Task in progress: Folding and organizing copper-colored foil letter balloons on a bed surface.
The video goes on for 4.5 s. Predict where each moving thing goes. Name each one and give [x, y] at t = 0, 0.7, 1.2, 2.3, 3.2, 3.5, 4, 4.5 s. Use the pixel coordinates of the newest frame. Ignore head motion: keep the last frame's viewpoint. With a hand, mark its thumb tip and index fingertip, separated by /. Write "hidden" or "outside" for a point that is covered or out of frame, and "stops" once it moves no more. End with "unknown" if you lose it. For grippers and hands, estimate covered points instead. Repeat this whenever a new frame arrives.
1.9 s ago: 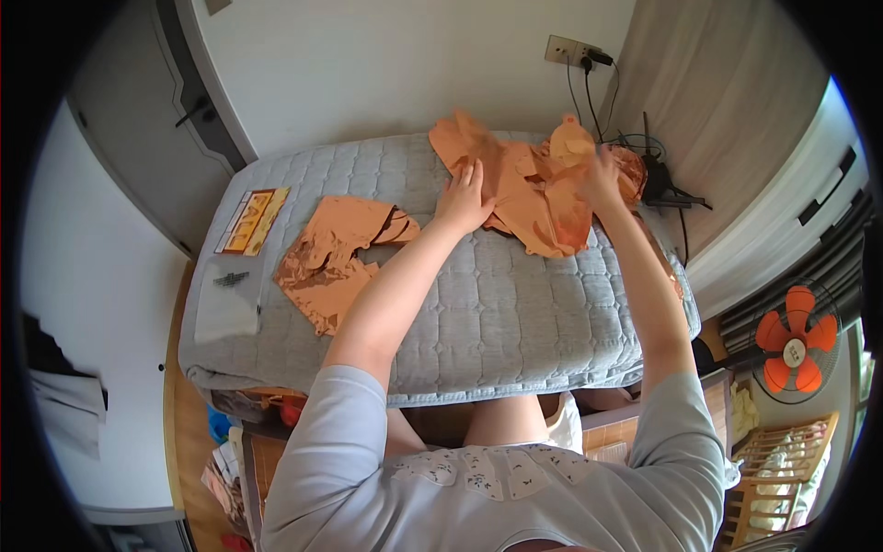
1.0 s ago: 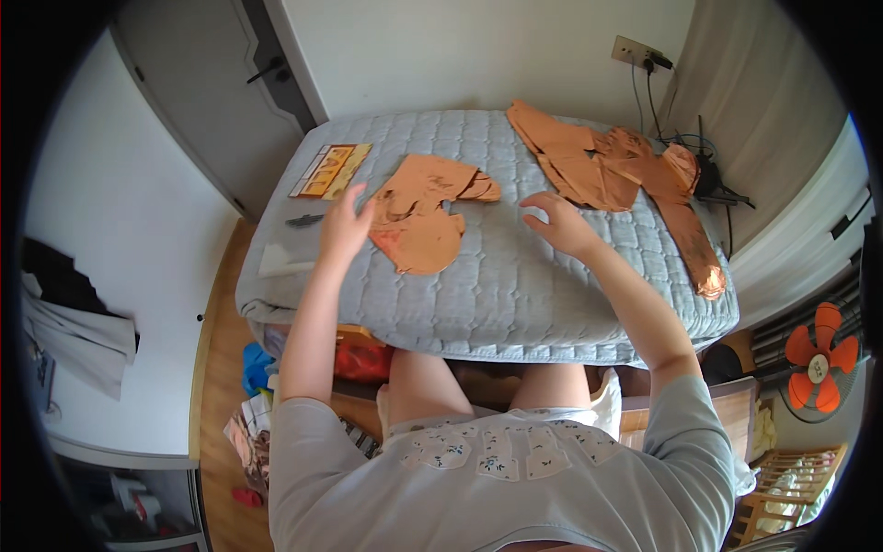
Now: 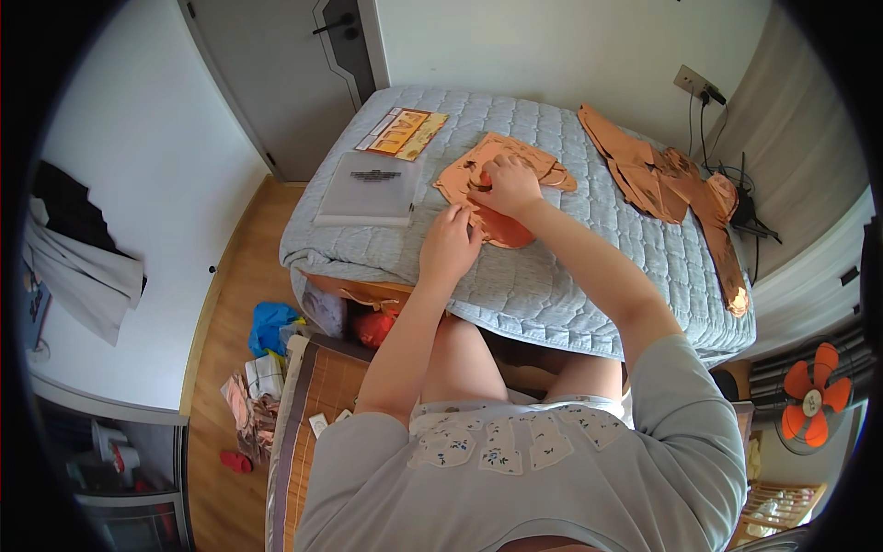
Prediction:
copper foil letter F balloon: [494, 186] [487, 195] [499, 179] [502, 178] [502, 175] [502, 171] [505, 170] [498, 173]
copper foil letter F balloon: hidden hidden hidden hidden hidden hidden [560, 221] [602, 159]
left hand: [476, 227]/[466, 208] [477, 229]/[465, 211] [476, 231]/[465, 213] [475, 231]/[466, 214] [470, 218]/[464, 206] [491, 237]/[478, 204] [498, 247]/[488, 213] [491, 240]/[485, 216]
right hand: [475, 194]/[489, 171] [497, 156]/[489, 146] [540, 108]/[537, 104] [534, 146]/[533, 111] [520, 194]/[525, 198] [525, 199]/[521, 193] [566, 207]/[562, 195] [654, 127]/[644, 114]

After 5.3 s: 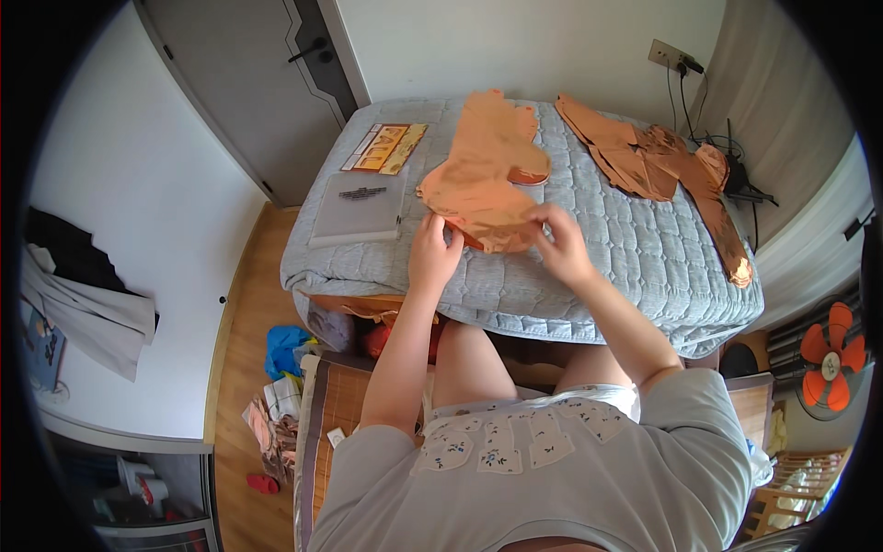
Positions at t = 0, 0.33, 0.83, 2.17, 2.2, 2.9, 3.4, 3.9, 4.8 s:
copper foil letter F balloon: [479, 174] [479, 174] [479, 174] [479, 174] [479, 174] [480, 173] [485, 175] [484, 172] [499, 150]
copper foil letter F balloon: [488, 177] [554, 239] [616, 249] [639, 234] stops
left hand: [460, 227]/[452, 211] [454, 228]/[448, 213] [400, 191]/[398, 173] [416, 198]/[422, 181] [417, 197]/[423, 181] [419, 205]/[429, 183] [418, 202]/[432, 184] [420, 199]/[433, 184] [422, 181]/[425, 164]
right hand: [540, 219]/[534, 210] [618, 275]/[605, 259] [676, 271]/[676, 261] [577, 244]/[574, 226] [566, 243]/[561, 223] [517, 232]/[505, 218] [523, 249]/[506, 221] [517, 235]/[503, 215] [527, 175]/[520, 179]

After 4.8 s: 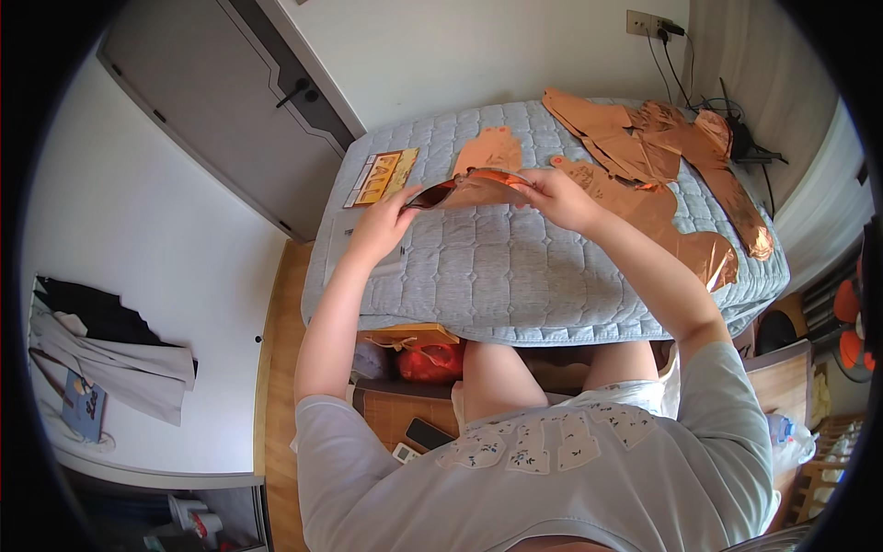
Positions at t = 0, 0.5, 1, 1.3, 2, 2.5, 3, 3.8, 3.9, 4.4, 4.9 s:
copper foil letter F balloon: [483, 166] [403, 221] [412, 201] [444, 144] [515, 142] [594, 134] [533, 225] [478, 237] [471, 236] [471, 236] [468, 245]
copper foil letter F balloon: [476, 195] [476, 221] [491, 215] [534, 211] [478, 239] [476, 242] [461, 255] [489, 332] [487, 334] hidden hidden
left hand: [415, 210]/[415, 192] [414, 269]/[375, 255] [400, 275]/[413, 247] [349, 321]/[371, 274] [413, 147]/[426, 146] [425, 173]/[435, 178] [422, 178]/[433, 182] [435, 184]/[439, 184] [436, 186]/[439, 186] [434, 180]/[435, 184] [428, 181]/[429, 185]
right hand: [515, 186]/[510, 191] [519, 172]/[497, 169] [548, 166]/[533, 161] [613, 164]/[600, 157] [574, 110]/[579, 114] [674, 91]/[650, 72] [514, 125]/[503, 126] [495, 166]/[504, 152] [493, 191]/[493, 162] [499, 359]/[488, 343] [522, 272]/[491, 206]

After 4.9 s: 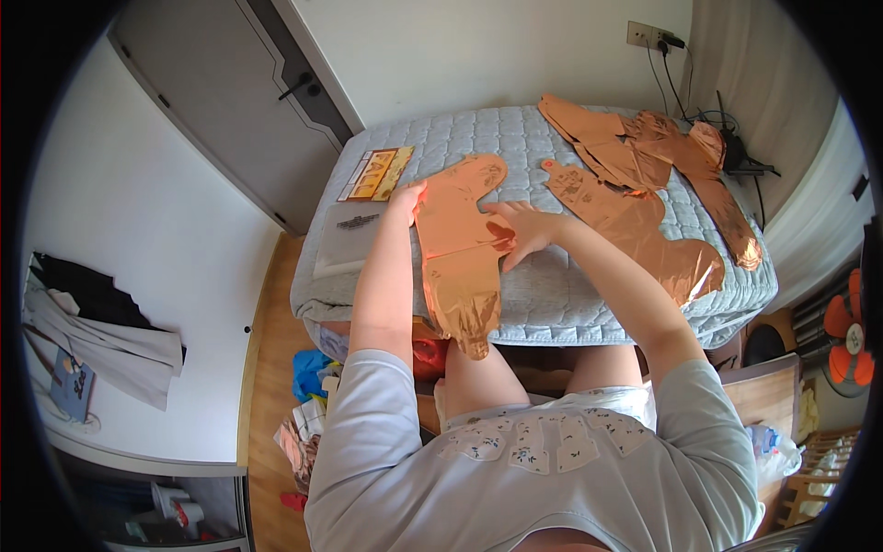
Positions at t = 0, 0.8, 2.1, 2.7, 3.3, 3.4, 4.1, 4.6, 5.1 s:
copper foil letter F balloon: [459, 241] [452, 209] [450, 197] [443, 196] [443, 196] [443, 196] [443, 196] hidden hidden
copper foil letter F balloon: [635, 230] [635, 230] [635, 230] [621, 244] [603, 283] [599, 284] [530, 226] [442, 198] [445, 196]
left hand: [425, 179]/[426, 183] [425, 154]/[425, 160] [427, 175]/[425, 170] [524, 298]/[519, 267] [518, 308]/[523, 294] [512, 308]/[516, 296] [444, 293]/[440, 279] [437, 254]/[410, 221] [411, 229]/[403, 213]
right hand: [510, 271]/[484, 206] [488, 225]/[479, 172] [480, 219]/[486, 156] [567, 262]/[575, 239] [668, 306]/[668, 277] [672, 312]/[671, 279] [584, 114]/[580, 105] [458, 125]/[462, 108] [612, 165]/[603, 144]

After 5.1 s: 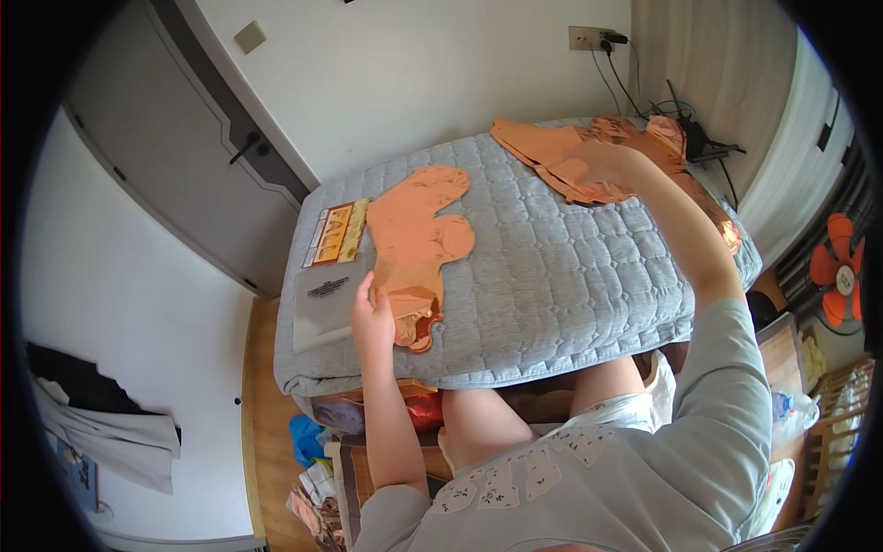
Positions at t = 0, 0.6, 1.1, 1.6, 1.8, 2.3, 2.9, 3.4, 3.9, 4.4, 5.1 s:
copper foil letter A balloon: [568, 159] [586, 153] [714, 366] [629, 340] [564, 308] [569, 297] [566, 275] [573, 257] stops
copper foil letter A balloon: hidden [658, 190] [658, 190] [658, 190] [658, 190] [658, 190] [658, 190] [661, 147] [679, 132] [697, 129] [714, 123]
left hand: [383, 289]/[372, 272] [400, 293]/[378, 286] [618, 367]/[628, 304] [574, 347]/[568, 302] [509, 291]/[486, 249] [525, 293]/[523, 253] [533, 259]/[516, 229] [549, 215]/[534, 200] [575, 206]/[564, 197] [562, 196]/[559, 195] [555, 173]/[556, 168]
right hand: [577, 182]/[564, 162] [631, 183]/[630, 177] [734, 435]/[739, 408] [620, 198]/[621, 204] [544, 192]/[554, 199] [554, 195]/[561, 175] [567, 182]/[568, 166] [572, 176]/[574, 154] [588, 208]/[576, 177] [584, 182]/[584, 166] [586, 162]/[583, 161]

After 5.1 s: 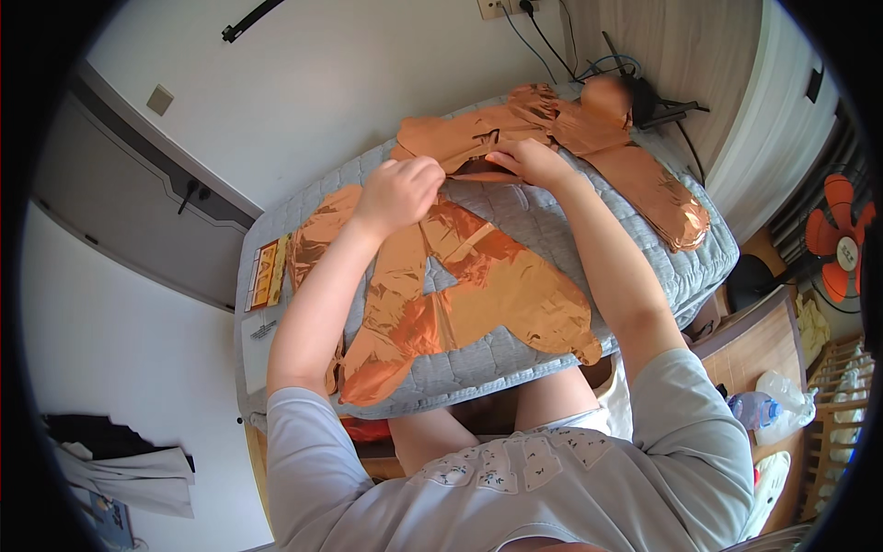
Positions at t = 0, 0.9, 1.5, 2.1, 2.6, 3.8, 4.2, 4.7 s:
copper foil letter A balloon: [448, 294] [448, 294] [448, 294] [448, 294] [448, 294] [448, 294] [441, 301] [415, 314]
copper foil letter A balloon: [476, 141] [427, 129] [470, 52] [474, 147] [475, 148] [487, 136] [483, 145] [483, 145]
left hand: [439, 187]/[437, 183] [372, 62]/[373, 66] [435, 95]/[435, 86] [460, 198]/[461, 181] [486, 202]/[487, 191] [444, 141]/[449, 146] [344, 269]/[348, 253] [367, 360]/[359, 342]
right hand: [490, 158]/[492, 155] [501, 177]/[483, 139] [525, 39]/[520, 31] [537, 117]/[520, 120] [502, 135]/[508, 120] [489, 192]/[487, 136] [506, 271]/[494, 228] [534, 293]/[529, 263]

